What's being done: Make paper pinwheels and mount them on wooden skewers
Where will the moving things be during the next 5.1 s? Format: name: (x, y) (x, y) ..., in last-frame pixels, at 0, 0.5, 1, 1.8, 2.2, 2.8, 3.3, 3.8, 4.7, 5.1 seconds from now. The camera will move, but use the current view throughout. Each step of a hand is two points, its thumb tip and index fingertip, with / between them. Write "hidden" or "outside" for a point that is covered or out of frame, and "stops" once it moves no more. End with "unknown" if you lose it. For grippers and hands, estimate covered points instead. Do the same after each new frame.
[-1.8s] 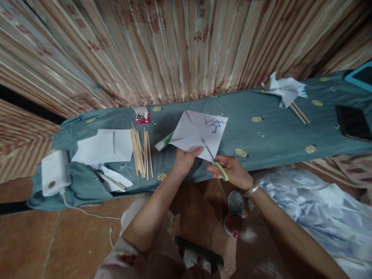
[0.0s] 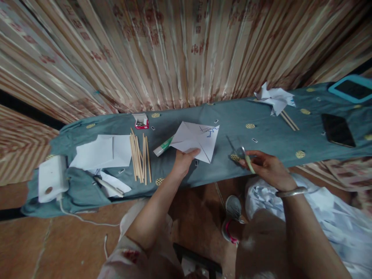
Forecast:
white paper square with blue writing: (196, 141) (205, 145) stops
green-handled scissors: (241, 157) (242, 142) stops
green and white glue stick: (164, 146) (164, 146) (164, 146) (164, 146) (164, 146) (168, 145) (194, 148) (217, 139) (226, 136) (221, 135)
white glue stick cap: (158, 152) (158, 152) (158, 152) (158, 152) (158, 152) (170, 153) (183, 154) (169, 147) (174, 142) (174, 142)
left hand: (202, 150)/(194, 141) (211, 154)/(207, 152) (202, 159)/(208, 154) (199, 156)/(201, 153) (196, 160)/(199, 155) (164, 151)/(163, 147) (194, 154)/(192, 149) (171, 148)/(173, 143) (210, 161)/(210, 149) (209, 162)/(210, 150)
right hand: (239, 163)/(241, 157) (241, 147)/(245, 145) (211, 142)/(209, 140) (215, 137)/(213, 138) (224, 132)/(222, 131) (224, 131)/(222, 131) (196, 147)/(193, 146) (220, 133)/(217, 139) (219, 133)/(221, 134) (213, 134)/(215, 132)

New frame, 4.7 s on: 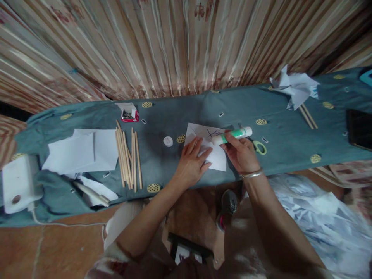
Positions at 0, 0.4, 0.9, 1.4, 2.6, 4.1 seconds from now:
green and white glue stick: (232, 136) (225, 134) (221, 133) (216, 129) (207, 134) (217, 135)
right hand: (226, 134)/(227, 135) (217, 134)/(220, 131) (208, 138)/(216, 138) (205, 138)/(212, 140) (199, 144)/(206, 143) (207, 146)/(214, 145)

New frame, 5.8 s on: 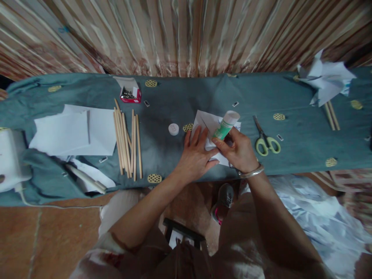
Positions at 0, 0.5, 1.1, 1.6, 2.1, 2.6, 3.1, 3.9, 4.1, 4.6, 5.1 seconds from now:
white paper square with blue writing: (213, 137) (213, 137) (213, 137) (213, 137) (213, 137) (213, 137) (213, 137) (214, 139) (214, 138) (219, 148) (217, 147)
green and white glue stick: (224, 127) (232, 125) (250, 120) (245, 127) (231, 136) (225, 141) (209, 147) (168, 129) stops
white glue stick cap: (173, 129) (173, 129) (181, 129) (189, 130) (200, 138) (200, 144) (186, 153) (153, 137) stops
left hand: (217, 162)/(218, 151) (217, 162)/(221, 149) (201, 140)/(204, 124) (191, 135)/(190, 124) (203, 147)/(200, 133) (204, 152)/(200, 139) (201, 159)/(198, 146) (210, 165)/(215, 157) (214, 162)/(216, 158) (212, 170)/(216, 170) (216, 174)/(223, 170)
right hand: (213, 140)/(220, 140) (219, 135)/(224, 135) (251, 115)/(243, 121) (243, 127)/(239, 127) (231, 141)/(234, 128) (225, 144)/(223, 141) (209, 151)/(206, 147) (240, 160)/(230, 149) (241, 161)/(230, 149) (229, 170)/(228, 164) (225, 159)/(223, 160)

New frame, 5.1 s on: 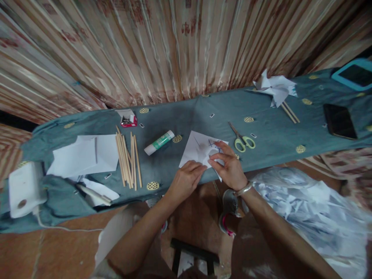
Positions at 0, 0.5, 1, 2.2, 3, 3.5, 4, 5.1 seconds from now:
left hand: (203, 173)/(209, 169) (202, 169)/(207, 167) (202, 169)/(208, 167) (205, 173)/(208, 168) (184, 160)/(192, 157) (206, 173)/(207, 167) (202, 178)/(204, 177) (205, 177)/(208, 175)
right hand: (210, 160)/(209, 161) (208, 160)/(209, 161) (208, 160)/(208, 161) (211, 163)/(202, 158) (223, 160)/(213, 153) (224, 163)/(215, 157) (217, 172)/(213, 168) (209, 163)/(209, 165)

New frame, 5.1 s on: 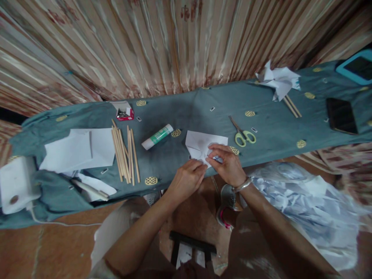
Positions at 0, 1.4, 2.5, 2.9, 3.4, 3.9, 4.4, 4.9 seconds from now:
left hand: (204, 172)/(208, 170) (205, 172)/(207, 170) (204, 173)/(206, 171) (196, 165)/(200, 162) (205, 168)/(206, 161) (203, 171)/(206, 169) (203, 174)/(206, 171) (204, 175)/(206, 171)
right hand: (208, 158)/(209, 160) (207, 158)/(203, 154) (208, 165)/(197, 156) (223, 148)/(219, 135) (222, 153)/(217, 146) (230, 163)/(216, 155) (213, 160)/(209, 160) (203, 158)/(203, 158)

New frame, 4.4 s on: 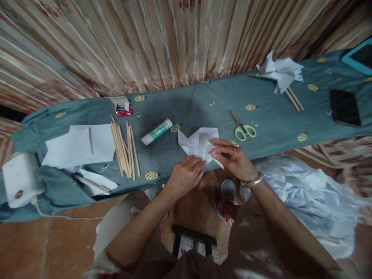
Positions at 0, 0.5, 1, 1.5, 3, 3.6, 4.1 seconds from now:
right hand: (212, 154)/(209, 155) (202, 152)/(202, 152) (201, 151)/(202, 152) (200, 151)/(202, 150) (202, 152)/(203, 152) (202, 152)/(202, 152) (201, 152)/(199, 149)

